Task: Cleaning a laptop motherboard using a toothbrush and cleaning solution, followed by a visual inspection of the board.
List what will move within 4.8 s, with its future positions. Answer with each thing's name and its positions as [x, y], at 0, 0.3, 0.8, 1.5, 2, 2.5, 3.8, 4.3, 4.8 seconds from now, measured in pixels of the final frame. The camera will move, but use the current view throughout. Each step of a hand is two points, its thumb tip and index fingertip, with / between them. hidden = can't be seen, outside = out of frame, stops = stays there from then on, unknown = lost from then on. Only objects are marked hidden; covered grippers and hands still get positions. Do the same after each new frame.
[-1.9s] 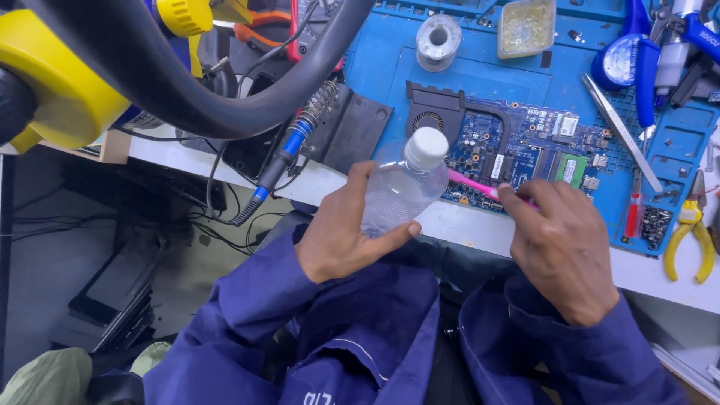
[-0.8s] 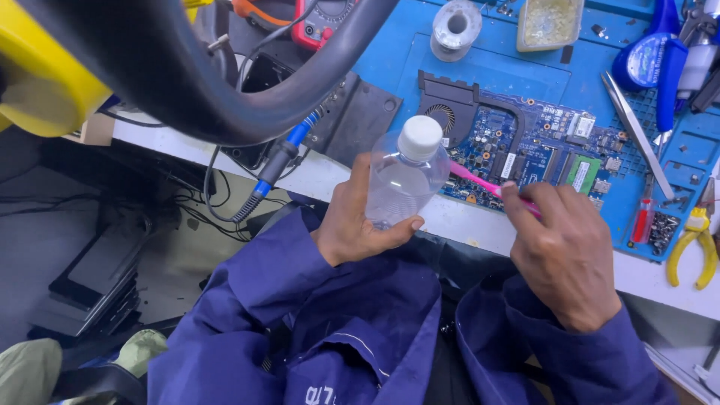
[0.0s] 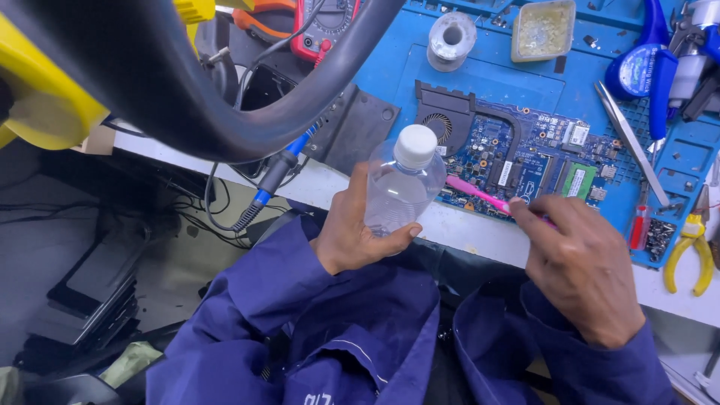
pink toothbrush: [504, 207] [506, 204] [517, 200] [502, 201] [502, 197] [503, 207] [474, 204] [476, 186] [478, 172]
right hand: [544, 225]/[516, 206] [542, 219]/[519, 204] [558, 214]/[531, 199] [549, 225]/[507, 202] [545, 223]/[504, 196] [551, 233]/[510, 208] [470, 239]/[476, 203] [471, 220]/[477, 184] [475, 202]/[480, 172]

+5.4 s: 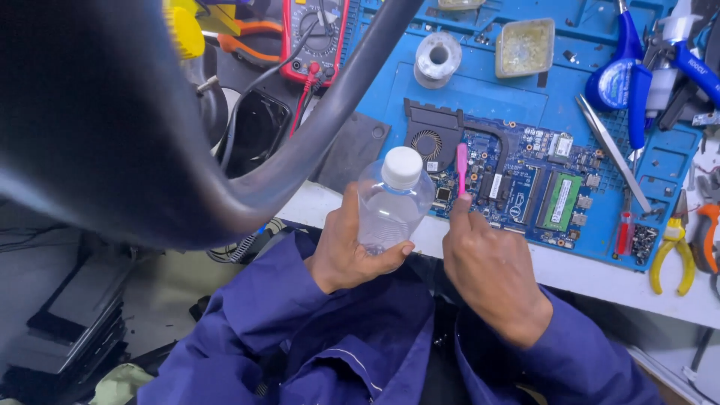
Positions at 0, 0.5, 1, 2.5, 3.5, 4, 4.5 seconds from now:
pink toothbrush: [462, 196] [493, 211] [460, 203] [471, 205] [467, 216] [464, 226] [488, 218]
right hand: [460, 229]/[463, 201] [526, 230]/[499, 211] [488, 215]/[459, 201] [516, 222]/[479, 208] [505, 230]/[473, 218] [501, 244]/[473, 231] [524, 232]/[496, 223]

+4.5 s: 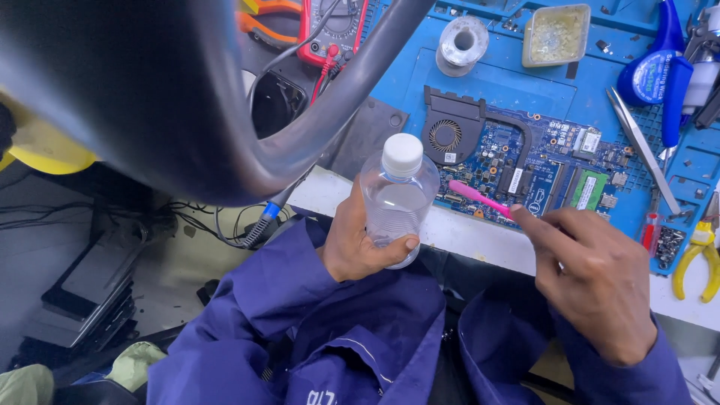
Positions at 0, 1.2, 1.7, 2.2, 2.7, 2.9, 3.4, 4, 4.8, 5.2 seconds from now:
left hand: [413, 240]/[395, 178] [411, 237]/[406, 184] [415, 239]/[413, 190] [416, 237]/[413, 183] stops
right hand: [544, 226]/[515, 215] [528, 232]/[509, 220] [563, 216]/[520, 203] [548, 219]/[511, 203] [547, 222]/[514, 205] [550, 223]/[512, 206] [551, 229]/[519, 206] [537, 227]/[508, 210] [535, 220]/[504, 205] [536, 228]/[511, 214]

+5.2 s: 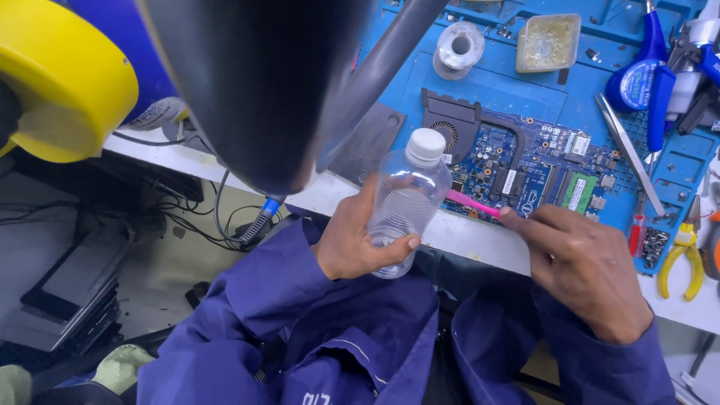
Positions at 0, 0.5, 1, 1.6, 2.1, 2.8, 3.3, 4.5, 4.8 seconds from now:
clear plastic bottle with white cap: [407, 199] [408, 199] [406, 199] [395, 200] [395, 201] [395, 204] [402, 212] [421, 254] [448, 254]
pink toothbrush: [495, 211] [504, 202] [498, 210] [500, 209] [497, 215] [659, 211] [648, 227] [624, 230] [624, 221]
blue laptop motherboard: [519, 165] [519, 165] [519, 165] [519, 165] [519, 165] [519, 165] [516, 168] [514, 157] [503, 164]
left hand: [416, 240]/[408, 180] [416, 238]/[408, 180] [417, 237]/[411, 182] [418, 232]/[410, 186] [418, 234]/[411, 189] [418, 236]/[408, 191] [432, 234]/[427, 157] [433, 263]/[436, 211] [470, 283]/[446, 214]
right hand: [529, 229]/[504, 215] [540, 221]/[510, 205] [533, 228]/[503, 212] [541, 236]/[508, 213] [533, 239]/[502, 215] [646, 232]/[669, 210] [643, 244]/[613, 256] [613, 241]/[596, 258] [613, 233]/[594, 243]

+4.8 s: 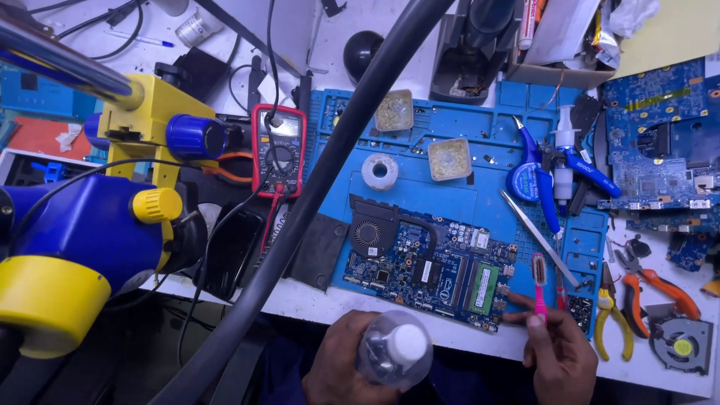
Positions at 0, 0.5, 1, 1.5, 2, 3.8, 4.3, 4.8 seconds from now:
clear plastic bottle with white cap: [394, 351] [402, 368] [367, 204] [332, 155] [315, 162] stops
pink toothbrush: [540, 300] [505, 331] [501, 334] [511, 328] [532, 324] [361, 332] [355, 338] [346, 319]
blue laptop motherboard: [431, 262] [424, 275] stops
left hand: [410, 381]/[383, 318] outside/[398, 331] [374, 224]/[337, 170] [356, 194]/[317, 155] [337, 261]/[309, 229] [368, 359]/[374, 361] [360, 341]/[366, 352] [354, 340]/[361, 342]
right hand: [532, 314]/[522, 322] [485, 341]/[483, 336] [478, 349]/[477, 340] [489, 341]/[492, 347] [506, 337]/[510, 338] unknown

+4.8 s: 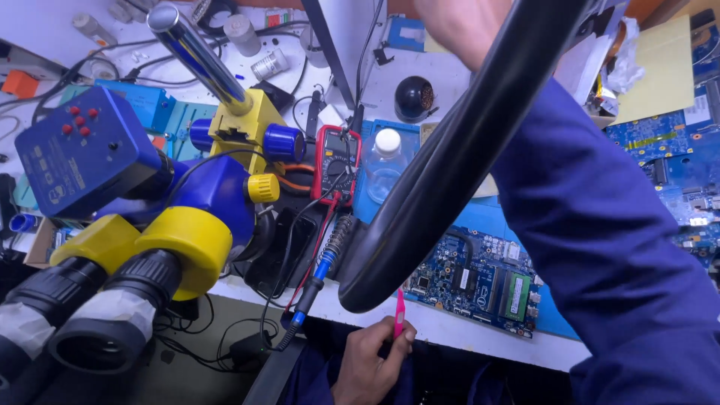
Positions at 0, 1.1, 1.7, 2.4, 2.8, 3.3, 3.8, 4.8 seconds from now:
pink toothbrush: [399, 316] [566, 293] [566, 289] [577, 289] [572, 289] [571, 290] [565, 289] [587, 329]
blue laptop motherboard: [470, 276] [467, 274] [471, 279] [489, 295] [477, 288] [478, 289] [479, 289] [490, 292]
left hand: [410, 334]/[413, 340] [415, 315]/[398, 287] [413, 325]/[400, 290] [414, 325]/[390, 349] [417, 312]/[399, 286] [414, 314]/[396, 316] [413, 312]/[397, 308] [431, 315]/[409, 296]

